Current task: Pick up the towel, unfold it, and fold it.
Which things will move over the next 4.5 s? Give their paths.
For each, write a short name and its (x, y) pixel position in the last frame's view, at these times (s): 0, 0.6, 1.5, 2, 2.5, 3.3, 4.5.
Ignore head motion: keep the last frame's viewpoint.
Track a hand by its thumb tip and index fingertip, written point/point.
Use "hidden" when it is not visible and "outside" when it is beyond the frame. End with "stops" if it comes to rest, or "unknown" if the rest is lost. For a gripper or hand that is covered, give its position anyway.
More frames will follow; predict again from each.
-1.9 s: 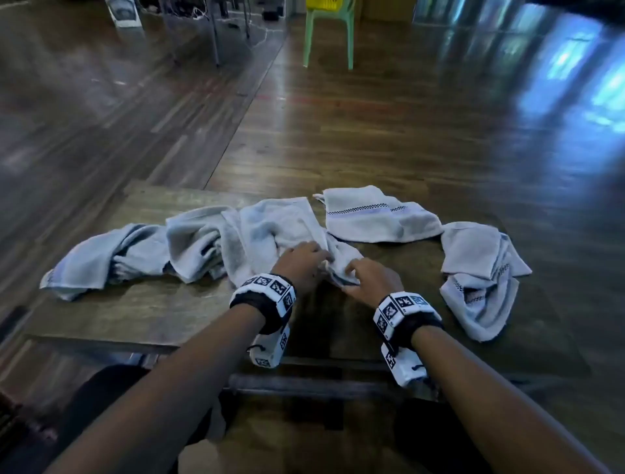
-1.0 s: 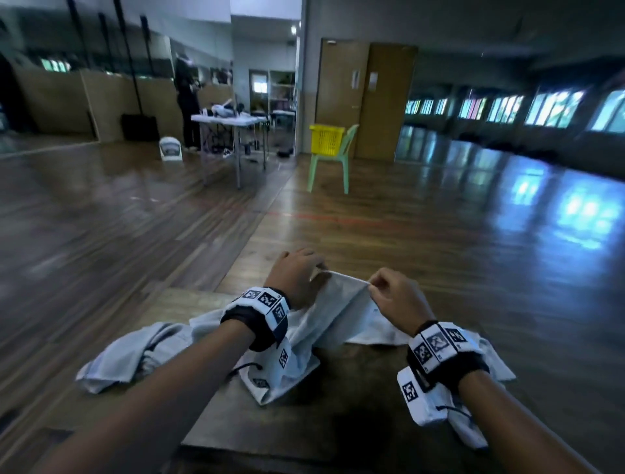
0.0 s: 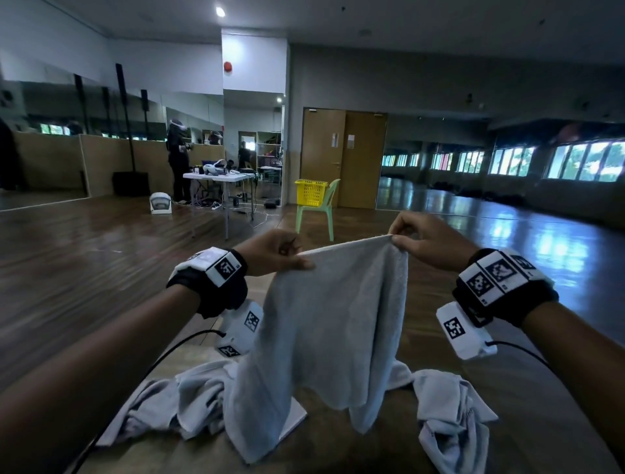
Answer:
white towel with checkered stripe: (327, 327) (345, 347) (328, 376) (317, 365) (330, 376) (328, 367) (328, 331)
left hand: (311, 267)/(295, 262) (278, 284)/(266, 282) (305, 284)/(294, 280) (333, 245)/(327, 248) (323, 288)/(314, 296) (259, 291)/(256, 286) (224, 175)/(217, 172)
right hand: (390, 239)/(390, 240) (424, 265)/(423, 268) (345, 282)/(356, 280) (339, 276)/(333, 273) (353, 280)/(352, 272) (406, 248)/(408, 248) (448, 188)/(449, 185)

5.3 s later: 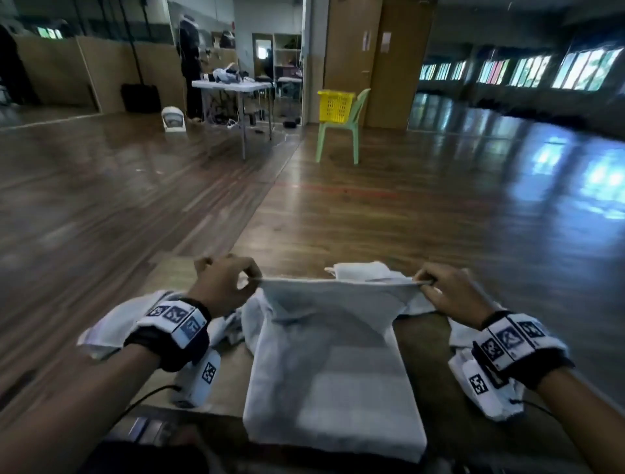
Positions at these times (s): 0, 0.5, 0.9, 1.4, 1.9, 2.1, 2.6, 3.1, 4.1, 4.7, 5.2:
white towel with checkered stripe: (334, 366) (330, 367) (329, 349) (330, 353) (327, 357) (327, 359) (328, 361) (341, 360) (328, 378) (330, 382) (329, 371)
left hand: (258, 282)/(263, 282) (259, 360)/(259, 362) (260, 331)/(261, 336) (258, 372)/(254, 370) (256, 415)/(258, 396) (247, 409)/(253, 397) (248, 394)/(250, 388) (241, 348)/(246, 346) (254, 316)/(256, 314) (250, 389)/(251, 388) (247, 382)/(245, 378)
right hand: (421, 287)/(415, 288) (394, 372)/(395, 374) (389, 341)/(389, 345) (415, 386)/(409, 379) (405, 414)/(396, 403) (404, 437)/(400, 410) (412, 420)/(408, 414) (439, 365)/(435, 359) (424, 335)/(422, 328) (407, 413)/(403, 409) (416, 397)/(411, 387)

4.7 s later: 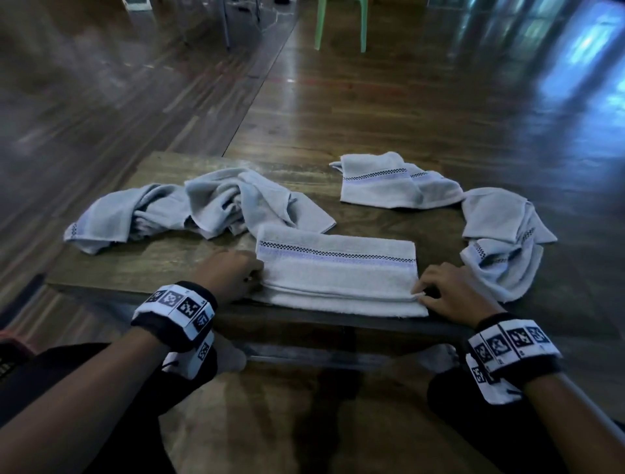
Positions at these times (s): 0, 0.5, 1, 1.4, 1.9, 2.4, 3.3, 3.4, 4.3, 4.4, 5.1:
white towel with checkered stripe: (338, 272) (338, 260) (337, 262) (339, 263) (333, 270) (331, 270) (341, 298) (341, 299) (344, 294) (346, 294) (318, 281)
left hand: (257, 279)/(257, 278) (252, 272)/(250, 268) (257, 284)/(261, 279) (259, 291)/(263, 285) (246, 284)/(250, 276) (243, 266)/(238, 257) (264, 250)/(262, 238) (277, 254)/(276, 230) (311, 269)/(308, 245) (306, 272)/(299, 245) (308, 271)/(295, 262)
right hand: (416, 298)/(412, 294) (427, 283)/(423, 274) (425, 301)/(418, 292) (432, 300)/(423, 289) (415, 336)/(409, 311) (425, 300)/(421, 290) (416, 261)/(417, 262) (409, 256)/(411, 245) (382, 276)/(387, 254) (396, 276)/(403, 254) (371, 298)/(362, 278)

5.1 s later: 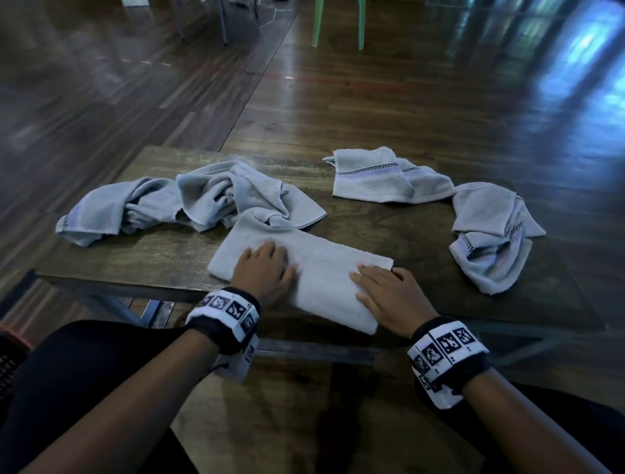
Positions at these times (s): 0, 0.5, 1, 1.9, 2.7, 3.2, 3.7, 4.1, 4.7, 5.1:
white towel with checkered stripe: (308, 274) (302, 267) (301, 266) (336, 261) (306, 279) (307, 285) (343, 303) (343, 303) (345, 301) (349, 300)
left hand: (297, 263)/(285, 255) (363, 350)/(369, 324) (372, 325)/(367, 315) (340, 270)/(329, 273) (258, 278)/(256, 280) (262, 273)/(259, 277) (300, 262)/(303, 263) (309, 267)/(314, 265) (304, 259)/(308, 262) (323, 272)/(330, 261)
right hand: (359, 290)/(351, 270) (393, 260)/(386, 248) (385, 262)/(386, 260) (393, 226)/(377, 208) (297, 231)/(296, 229) (302, 237)/(305, 236) (367, 269)/(365, 258) (364, 267)/(364, 264) (365, 257)/(368, 256) (365, 263)/(358, 263)

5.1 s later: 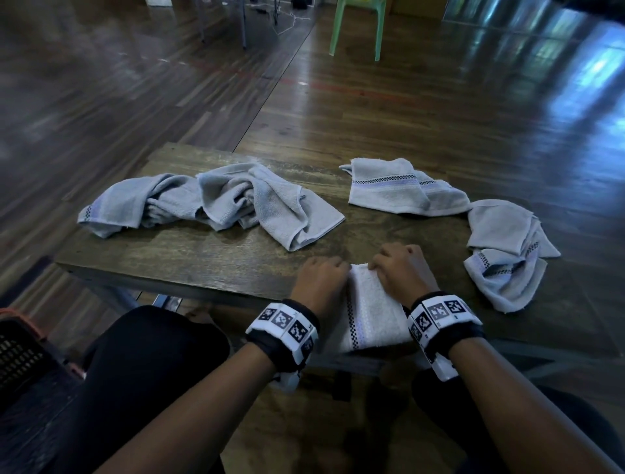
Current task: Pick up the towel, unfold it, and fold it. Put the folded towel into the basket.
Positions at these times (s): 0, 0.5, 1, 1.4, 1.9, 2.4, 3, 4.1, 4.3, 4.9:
white towel with checkered stripe: (363, 309) (361, 304) (355, 305) (353, 307) (358, 320) (417, 337) (344, 282) outside outside (13, 409)
left hand: (339, 279)/(347, 269) (358, 289)/(347, 259) (324, 270)/(315, 251) (323, 292)/(305, 305) (331, 286)/(320, 301) (378, 292)/(373, 295) (293, 251)/(279, 237) outside outside outside
right hand: (381, 273)/(373, 272) (366, 289)/(374, 263) (384, 282)/(389, 279) (381, 293)/(386, 307) (393, 314)/(387, 314) (474, 331)/(457, 323) (398, 258)/(384, 253) outside outside (32, 381)/(36, 387)

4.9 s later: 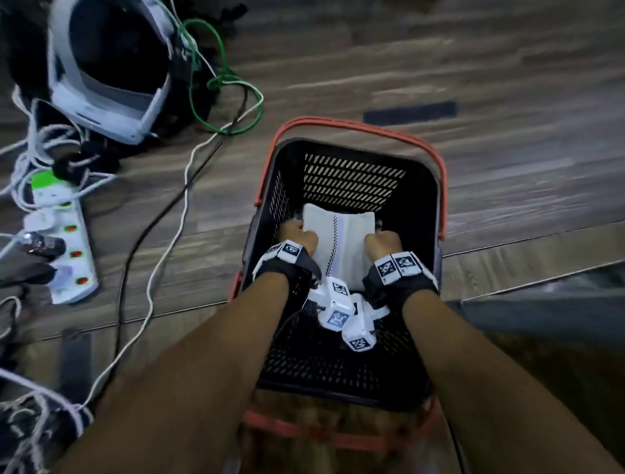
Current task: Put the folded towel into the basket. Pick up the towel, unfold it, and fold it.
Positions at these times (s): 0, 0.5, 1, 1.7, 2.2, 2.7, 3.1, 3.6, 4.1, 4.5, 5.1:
white towel with checkered stripe: (338, 242) (337, 237) (336, 239) (348, 255) stops
left hand: (306, 234)/(307, 227) (304, 222)/(301, 215) (325, 238)/(320, 213) (335, 271)/(319, 261) unknown
right hand: (370, 241)/(362, 245) (375, 234)/(373, 230) (349, 240)/(362, 217) (401, 295)/(407, 286) unknown

